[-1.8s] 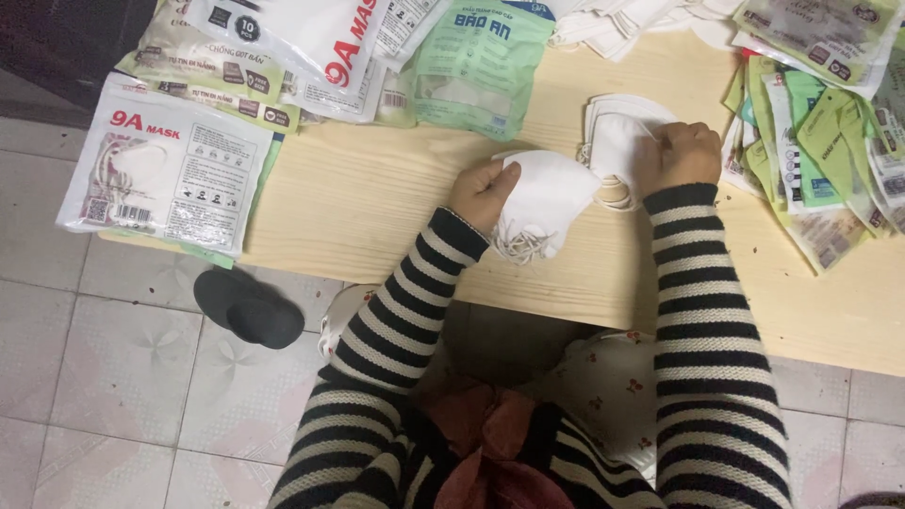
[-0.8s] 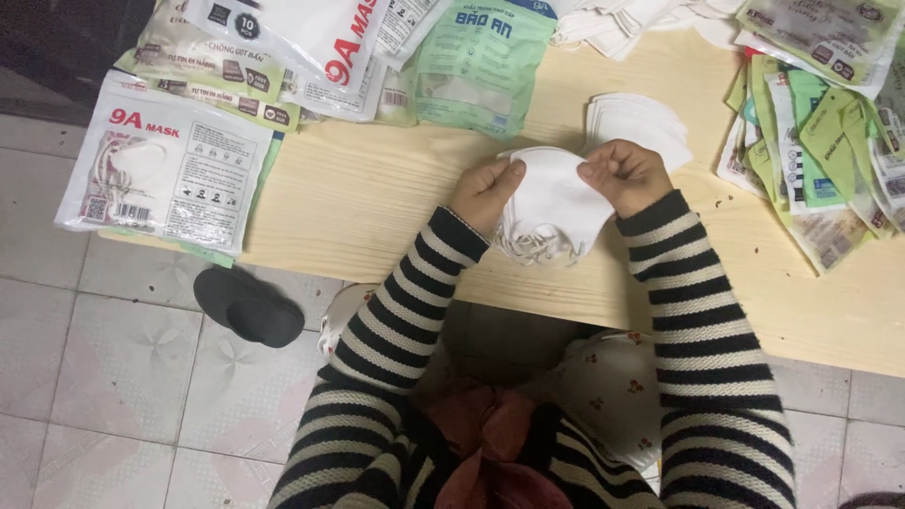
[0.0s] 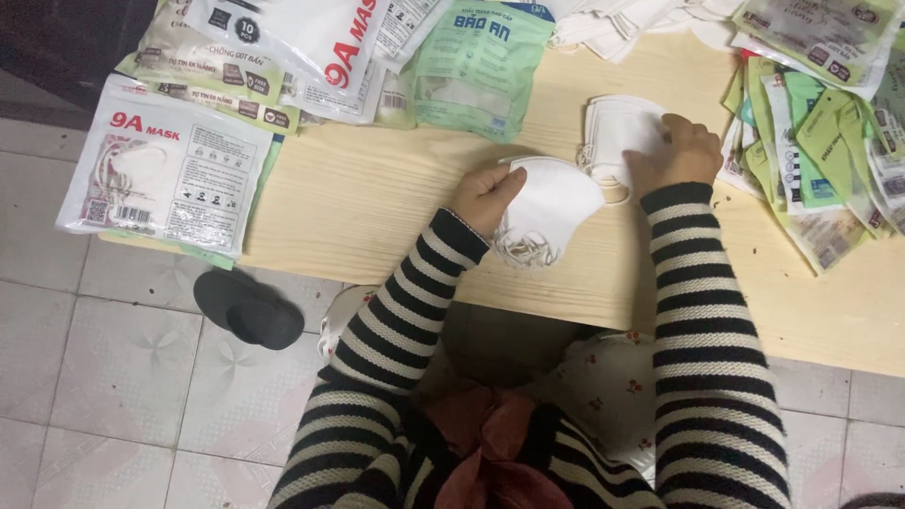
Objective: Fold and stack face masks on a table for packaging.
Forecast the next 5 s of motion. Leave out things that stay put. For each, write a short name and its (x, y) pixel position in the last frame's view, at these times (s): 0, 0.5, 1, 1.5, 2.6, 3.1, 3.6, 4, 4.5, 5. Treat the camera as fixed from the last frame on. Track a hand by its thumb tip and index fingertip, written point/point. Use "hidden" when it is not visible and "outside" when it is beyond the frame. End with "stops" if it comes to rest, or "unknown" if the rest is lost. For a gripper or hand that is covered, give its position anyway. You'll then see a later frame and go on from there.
stack of white face masks: (544, 208) (539, 202) (528, 200) (539, 204) (547, 206) (538, 193) (530, 198) (541, 194) (551, 212) (544, 200)
white face mask: (626, 133) (622, 141) (594, 173) (549, 194) (556, 197) (540, 185) hidden hidden hidden hidden
white face mask: hidden hidden (632, 119) (632, 119) (622, 136) (622, 138) (557, 176) (546, 186) (557, 205) (548, 193)
white face mask: hidden hidden hidden hidden hidden hidden (631, 125) (631, 125) (631, 125) (646, 115)
left hand: (532, 168)/(537, 179) (519, 166)/(525, 173) (511, 167)/(520, 177) (525, 162)/(529, 187) (525, 168)/(529, 189) (506, 163)/(510, 180) (512, 148)/(519, 171) (511, 160)/(514, 176) (529, 180)/(524, 199) (518, 172)/(522, 181)
right hand: (630, 153)/(669, 123) (651, 145)/(654, 140) (630, 138)/(629, 135) (585, 159)/(587, 162) (634, 151)/(650, 139) (630, 150)/(653, 103) (572, 179)/(583, 140) (573, 164)/(588, 132) (627, 154)/(676, 114) (690, 113)/(698, 117)

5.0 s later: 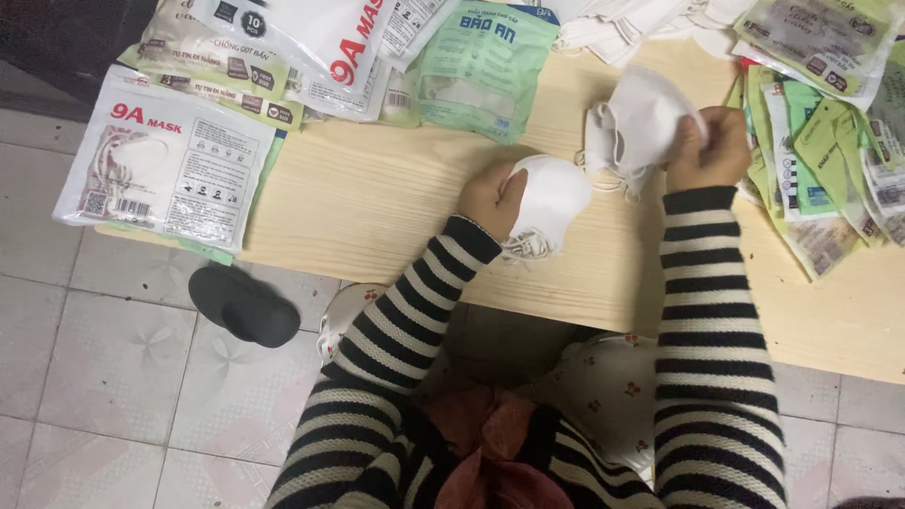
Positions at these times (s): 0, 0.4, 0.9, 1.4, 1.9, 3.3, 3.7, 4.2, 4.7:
white face mask: (651, 120) (574, 182) (558, 193) (562, 201) (562, 201) hidden hidden hidden hidden
white face mask: (602, 143) (602, 143) (602, 143) (602, 143) (617, 152) (552, 195) (551, 200) (552, 205) hidden
white face mask: hidden hidden hidden hidden (631, 130) (631, 130) (631, 130) (624, 146) (564, 192)
left hand: (521, 174)/(525, 183) (516, 158)/(523, 156) (525, 164)/(534, 167) (528, 170)/(537, 175) (532, 168)/(538, 178) (519, 163)/(527, 161) (526, 171)/(530, 164) (517, 189)/(539, 171) (526, 174)/(522, 185)
right hand: (692, 119)/(699, 124) (608, 161)/(617, 159) (601, 153)/(604, 157) (619, 165)/(675, 116) (618, 150)/(651, 148) (599, 148)/(603, 156) (631, 160)/(678, 122) (668, 134)/(673, 137) (597, 170)/(601, 168)

